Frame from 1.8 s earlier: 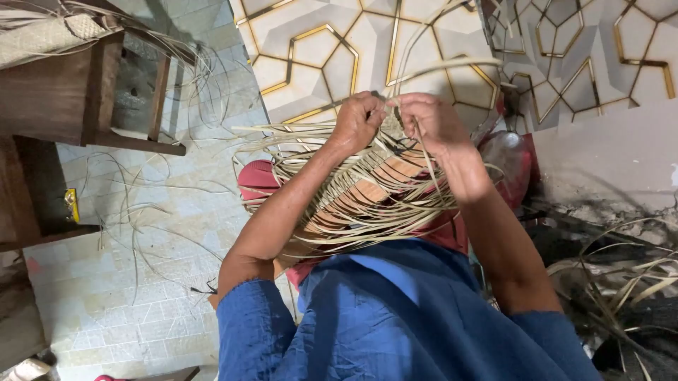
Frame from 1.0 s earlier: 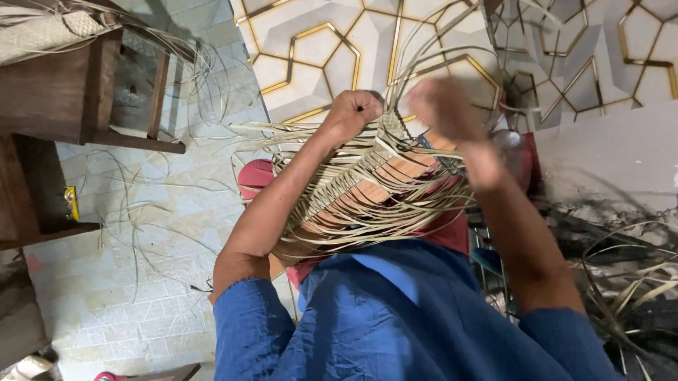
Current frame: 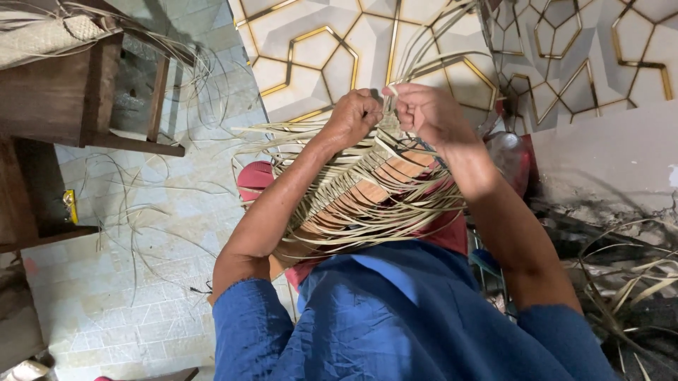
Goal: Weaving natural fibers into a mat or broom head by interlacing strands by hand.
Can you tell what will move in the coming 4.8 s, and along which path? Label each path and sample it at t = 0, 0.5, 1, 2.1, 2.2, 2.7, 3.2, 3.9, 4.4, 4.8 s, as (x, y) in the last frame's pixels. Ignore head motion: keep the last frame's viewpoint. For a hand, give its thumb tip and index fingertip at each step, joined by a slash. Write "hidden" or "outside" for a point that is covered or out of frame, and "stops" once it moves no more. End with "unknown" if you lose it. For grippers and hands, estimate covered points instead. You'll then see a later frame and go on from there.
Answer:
left hand: (383, 119)/(380, 122) (377, 117)/(381, 118) (381, 116)/(378, 121) (391, 114)/(375, 117) (389, 115)/(376, 118) (392, 114)/(387, 111) (395, 47)/(364, 23) (410, 109)/(394, 114) (418, 72)/(420, 83) (394, 105)/(399, 111)
right hand: (397, 91)/(385, 92) (388, 106)/(383, 104) (390, 116)/(391, 116) (417, 71)/(431, 63) (483, 46)/outside (390, 123)/(391, 114) stops

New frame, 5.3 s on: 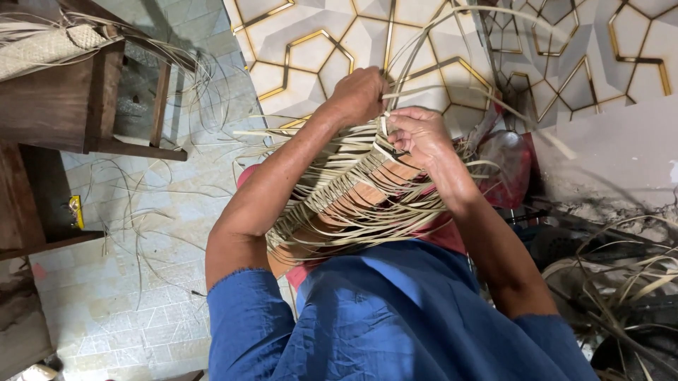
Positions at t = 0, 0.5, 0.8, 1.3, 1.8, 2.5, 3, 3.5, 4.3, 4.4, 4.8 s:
left hand: (380, 110)/(383, 114) (401, 126)/(392, 123) (380, 132)/(372, 135) (302, 90)/(307, 85) (378, 106)/(358, 108) (384, 114)/(380, 118) (383, 111)/(379, 116) (382, 109)/(367, 117) (374, 117)/(382, 119) (369, 109)/(377, 110) (380, 111)/(376, 120)
right hand: (389, 120)/(389, 115) (388, 112)/(391, 109) (387, 118)/(387, 113) (386, 113)/(388, 111) (385, 111)/(388, 110) (382, 131)/(386, 129) (398, 104)/(392, 99) (475, 11)/(475, 54) (379, 107)/(387, 109) stops

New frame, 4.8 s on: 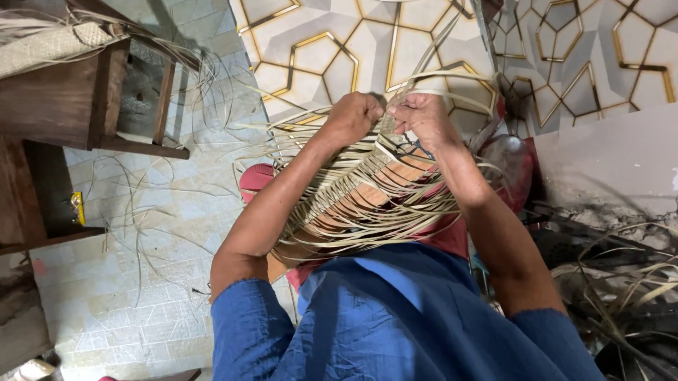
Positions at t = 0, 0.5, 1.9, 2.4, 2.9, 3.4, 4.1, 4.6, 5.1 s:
left hand: (384, 113)/(380, 122) (383, 117)/(384, 119) (388, 112)/(383, 116) (383, 107)/(383, 109) (387, 110)/(384, 104) (388, 108)/(387, 107) (389, 101)/(384, 104) (391, 105)/(386, 105) (389, 106)/(388, 108)
right hand: (384, 106)/(390, 108) (388, 100)/(393, 106) (427, 98)/(427, 89) (389, 112)/(390, 111) (386, 114)/(391, 111) (392, 108)/(399, 101) (400, 112)/(410, 110) (393, 108)/(398, 101) (390, 110)/(396, 100)

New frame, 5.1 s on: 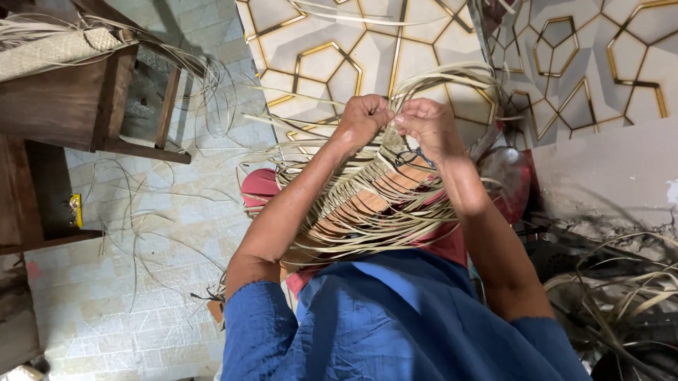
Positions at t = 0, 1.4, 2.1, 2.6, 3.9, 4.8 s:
left hand: (393, 113)/(392, 116) (390, 108)/(394, 107) (386, 114)/(387, 113) (379, 104)/(379, 102) (400, 106)/(399, 109) (388, 107)/(381, 86)

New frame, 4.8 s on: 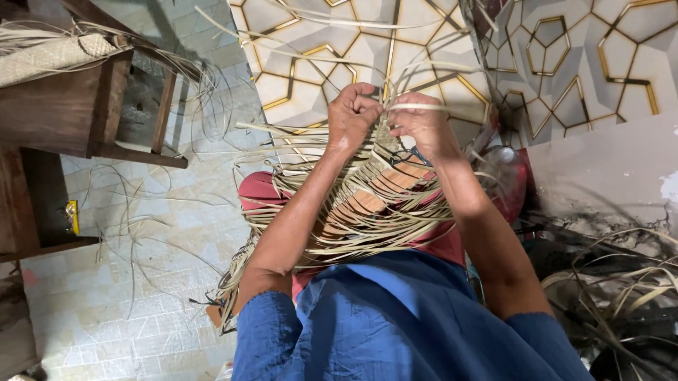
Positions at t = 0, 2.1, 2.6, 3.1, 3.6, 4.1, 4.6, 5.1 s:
woven fiber mat on a wooden slat: (350, 198) (347, 200) (344, 204) (315, 221) (309, 230) (322, 226) (325, 232) (325, 226)
left hand: (382, 108)/(375, 87) (375, 99)/(372, 106) (292, 173)/(294, 174) (309, 273)/(297, 241) (341, 229)/(353, 220) (393, 211)/(399, 202) (307, 163)/(312, 162) (161, 125)/(161, 136)
right hand: (385, 116)/(388, 108) (611, 68)/(612, 60) (430, 165)/(435, 158) (389, 197)/(401, 185) (393, 254)/(392, 216) (403, 238)/(406, 211) (448, 206)/(462, 217) (342, 219)/(337, 212)

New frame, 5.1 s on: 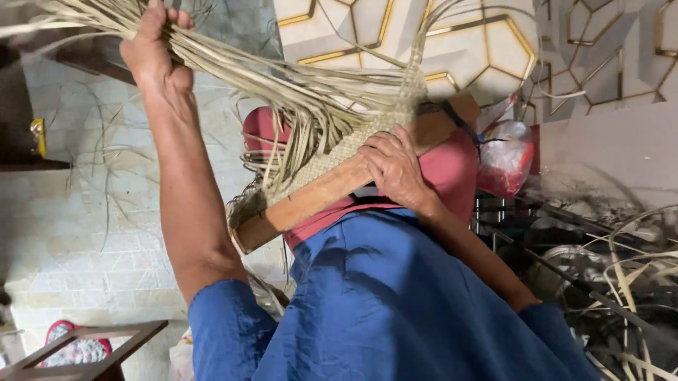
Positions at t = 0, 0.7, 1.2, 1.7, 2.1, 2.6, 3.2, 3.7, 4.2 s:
woven fiber mat on a wooden slat: (344, 164) (343, 147) (146, 47) (6, 118) (211, 111) (124, 108) (371, 43) (400, 66) (416, 64)
left hand: (162, 0)/(161, 18) (345, 168)/(340, 146) (162, 62)/(130, 36) (14, 129)/outside (162, 135)/(165, 126) (139, 237)/(142, 207) (364, 175)/(340, 192) (335, 141)/(334, 127) (333, 174)/(324, 170)
right hand: (364, 159)/(361, 150) (390, 161)/(388, 157) (403, 158)/(392, 152) (379, 168)/(371, 163) (260, 121)/(267, 97) (128, 20)/(127, 2) (385, 29)/(377, 25) (431, 25)/(422, 16) (442, 62)/(465, 34)

